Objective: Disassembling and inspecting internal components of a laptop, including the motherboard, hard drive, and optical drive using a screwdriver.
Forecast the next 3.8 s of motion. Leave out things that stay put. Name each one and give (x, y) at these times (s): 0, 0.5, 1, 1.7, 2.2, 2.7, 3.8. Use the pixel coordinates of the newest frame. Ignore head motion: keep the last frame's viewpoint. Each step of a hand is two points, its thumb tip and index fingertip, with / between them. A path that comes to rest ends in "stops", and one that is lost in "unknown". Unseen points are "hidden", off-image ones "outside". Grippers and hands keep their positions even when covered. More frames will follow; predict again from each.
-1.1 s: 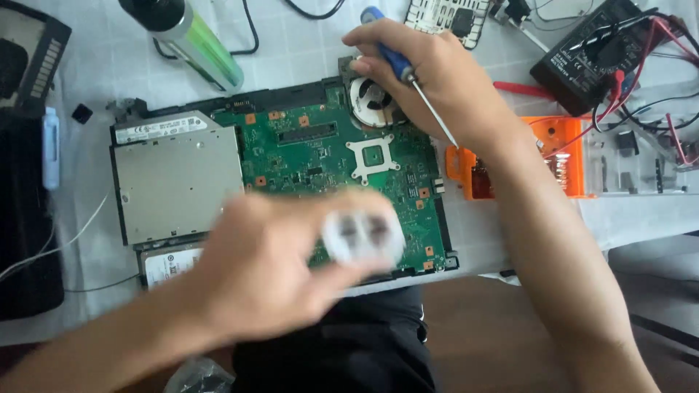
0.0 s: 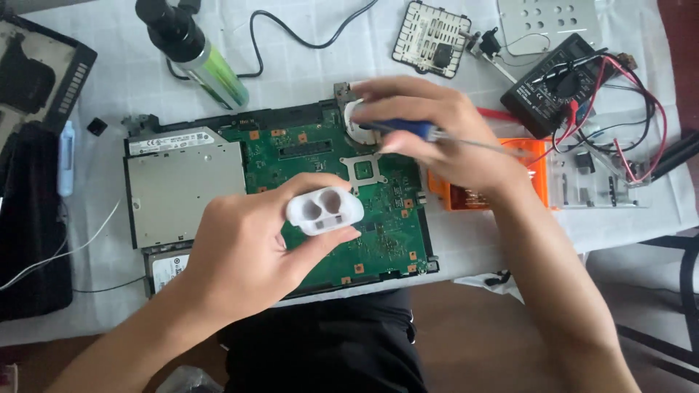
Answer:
white plastic earbud case insert: (324, 210) (324, 218) (356, 110) (389, 172) (343, 128) (353, 166) (465, 269)
blue-handled screwdriver: (435, 133) (502, 212) (473, 210) (482, 206) (456, 192) (498, 149) (514, 146)
left hand: (354, 236)/(345, 198) (351, 241)/(341, 203) (385, 154)/(375, 106) (402, 177)/(396, 145) (368, 157)/(363, 126) (381, 184)/(368, 149) (450, 264)/(464, 231)
right hand: (386, 145)/(359, 121) (465, 195)/(456, 224) (435, 197)/(423, 223) (446, 192)/(427, 206) (421, 182)/(414, 197) (468, 132)/(450, 160) (481, 129)/(460, 148)

